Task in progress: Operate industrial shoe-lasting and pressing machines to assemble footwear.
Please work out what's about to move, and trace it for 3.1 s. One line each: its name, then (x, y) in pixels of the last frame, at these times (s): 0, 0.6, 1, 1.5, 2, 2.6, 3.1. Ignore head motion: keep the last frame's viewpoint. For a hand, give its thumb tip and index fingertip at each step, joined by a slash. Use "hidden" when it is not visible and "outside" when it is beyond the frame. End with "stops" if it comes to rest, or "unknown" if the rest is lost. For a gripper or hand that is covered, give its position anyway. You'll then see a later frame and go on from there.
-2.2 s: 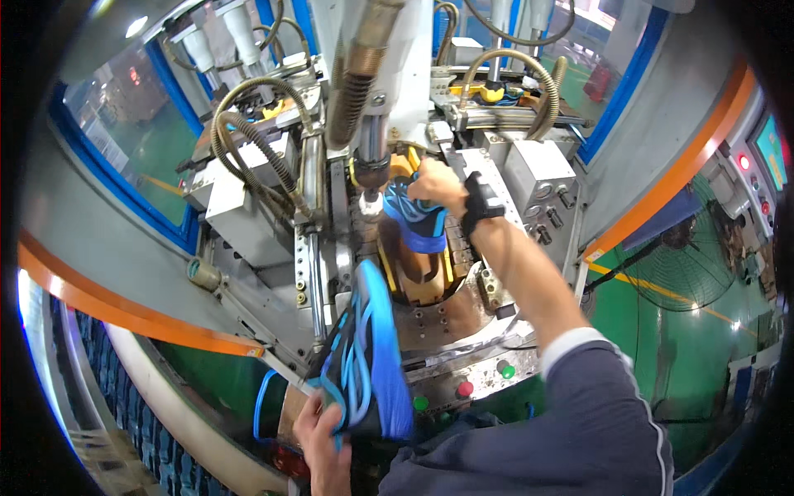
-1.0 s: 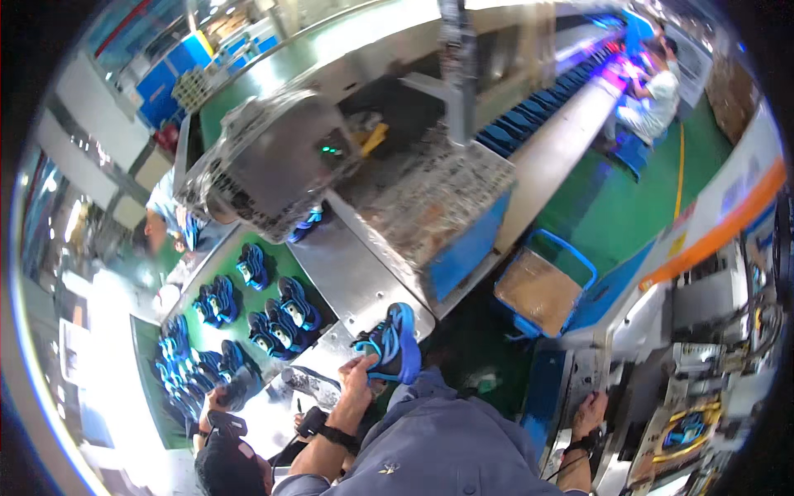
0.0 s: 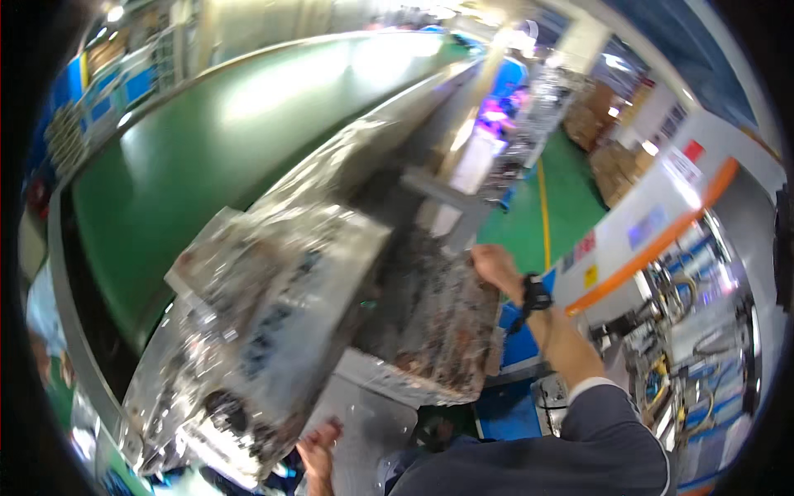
black and blue sneaker: (219, 411) (197, 395) stops
left hand: (327, 431)/(327, 429) (496, 374)/(481, 335) (483, 365)/(463, 332) (481, 365)/(462, 335) (480, 365)/(460, 335) (482, 367)/(465, 342) (487, 365)/(473, 348)
right hand: (477, 253)/(482, 262) (472, 253)/(469, 251) (455, 247)/(455, 234) (466, 254)/(461, 242) (469, 252)/(462, 242) (468, 260)/(459, 248) (476, 258)/(470, 248)

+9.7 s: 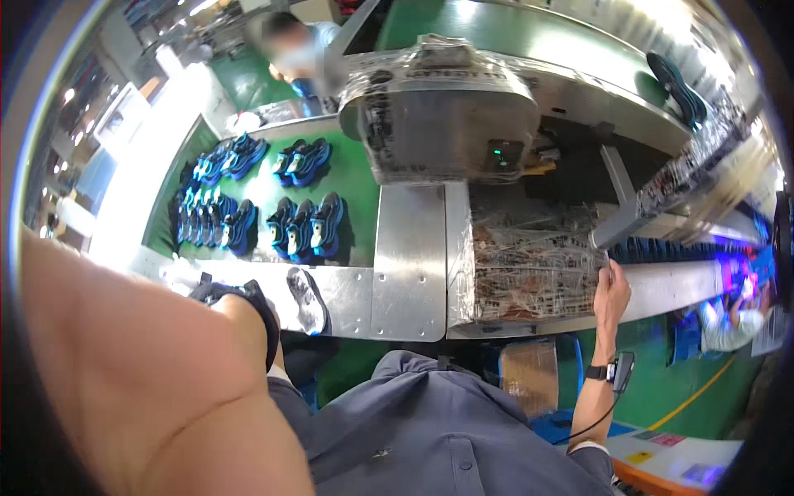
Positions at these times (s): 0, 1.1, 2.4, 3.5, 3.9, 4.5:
black and blue sneaker: (677, 89) (677, 89) (582, 47) (591, 271) (569, 244) (561, 241)
right hand: (604, 269)/(610, 262) (605, 269)/(611, 263) (587, 278)/(603, 268) (614, 315)/(653, 254) (578, 272)/(604, 251) (604, 352)/(615, 345)

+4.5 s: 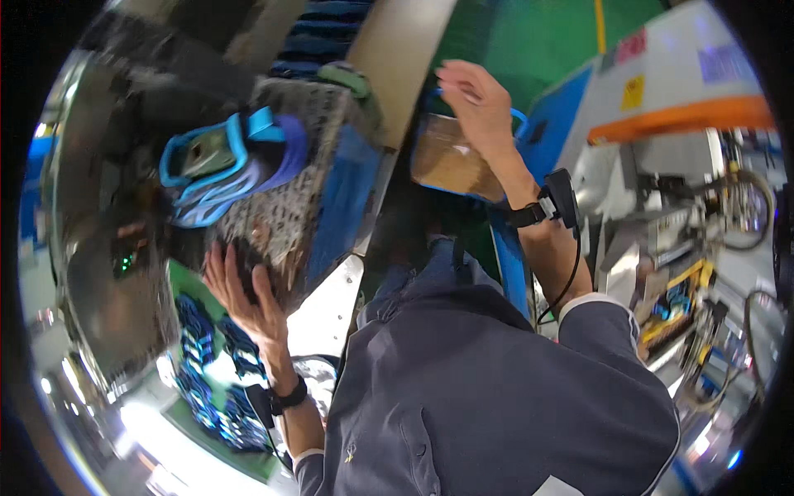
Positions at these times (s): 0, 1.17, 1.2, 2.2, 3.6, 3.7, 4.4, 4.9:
black and blue sneaker: (232, 167) (232, 167) (232, 167) (232, 167) (617, 339) (631, 358) (638, 414) (673, 295)
black and blue sneaker: hidden hidden hidden hidden (682, 319) (682, 319) (680, 283) (663, 317)
left hand: (255, 270)/(231, 247) (258, 298)/(236, 281) (258, 293)/(236, 275) (259, 253)/(239, 237) (601, 377)/(612, 332) (623, 373)/(633, 335) (671, 281)/(671, 268) (632, 298)/(630, 284)
right hand: (440, 99)/(441, 77) (463, 113)/(466, 103) (459, 101)/(461, 90) (220, 148)/(163, 103) (608, 373)/(627, 344) (615, 385)/(631, 369) (629, 426)/(632, 432) (684, 292)/(684, 298)

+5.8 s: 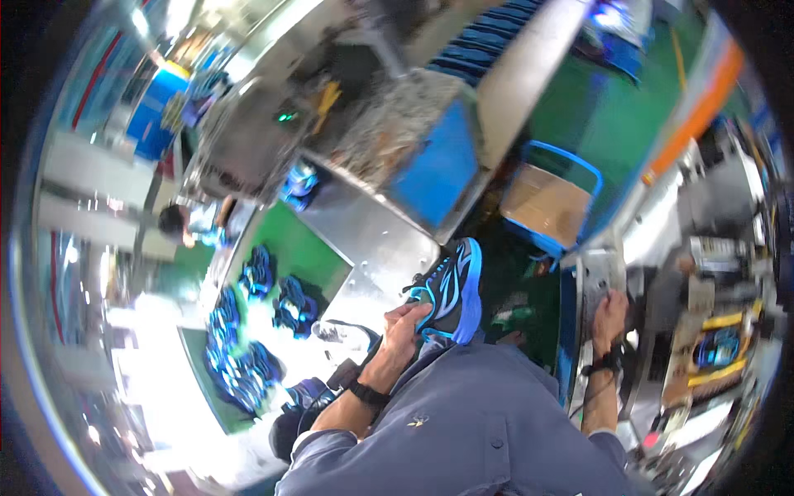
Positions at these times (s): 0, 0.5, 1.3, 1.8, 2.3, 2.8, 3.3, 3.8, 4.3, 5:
black and blue sneaker: (449, 293) (320, 279) hidden hidden (300, 277) (300, 277) hidden hidden hidden hidden
black and blue sneaker: hidden (209, 104) (209, 104) (209, 104) (209, 104) (209, 104) (214, 99) (285, 26) (521, 126) (658, 440)
left hand: (427, 308)/(428, 304) (322, 289)/(323, 295) (328, 217)/(319, 205) (394, 157)/(383, 128) (422, 166)/(406, 134) (433, 167)/(425, 141) (435, 177)/(440, 154) (393, 158)/(387, 131) (475, 148)/(499, 123) (677, 398)/(680, 378)
right hand: (607, 301)/(611, 292) (634, 254)/(642, 244) (619, 312)/(622, 314) (616, 306)/(617, 307) (624, 209)/(628, 206) (221, 63)/(226, 49) (199, 95)/(201, 99) (256, 33)/(261, 0) (525, 85)/(589, 39) (641, 455)/(652, 459)

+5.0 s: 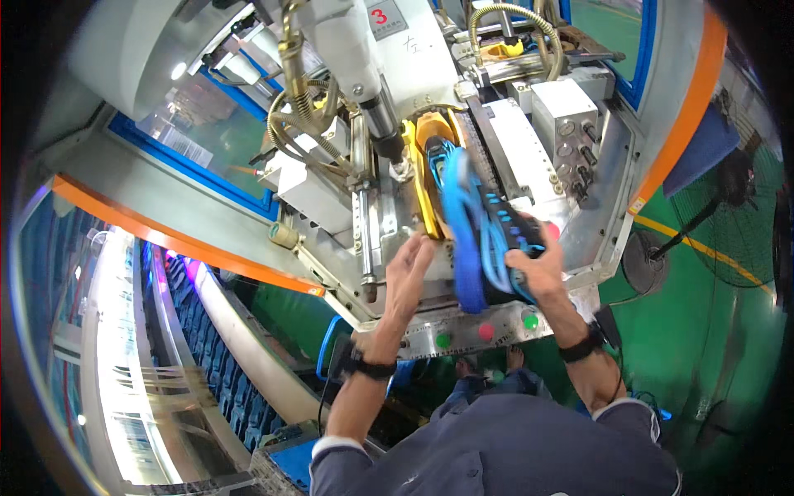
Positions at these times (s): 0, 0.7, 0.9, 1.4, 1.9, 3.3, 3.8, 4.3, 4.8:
black and blue sneaker: (486, 236) (504, 136) (448, 165) (422, 176) (422, 176) (422, 176) hidden hidden hidden
black and blue sneaker: (440, 161) (419, 198) (380, 257) (318, 385) (354, 395) (379, 409) (391, 488) outside hidden
left hand: (425, 247)/(420, 238) (410, 213)/(416, 214) (371, 295)/(377, 289) (323, 430)/(322, 432) (358, 442)/(356, 438) (381, 445)/(384, 441) (418, 491)/(421, 487) outside outside
right hand: (506, 259)/(517, 219) (516, 136)/(531, 114) (449, 152)/(463, 137) (410, 234)/(407, 220) (415, 332)/(407, 323) (414, 75)/(433, 26) (431, 181)/(417, 143) (331, 121)/(315, 105) (239, 404)/(235, 399)

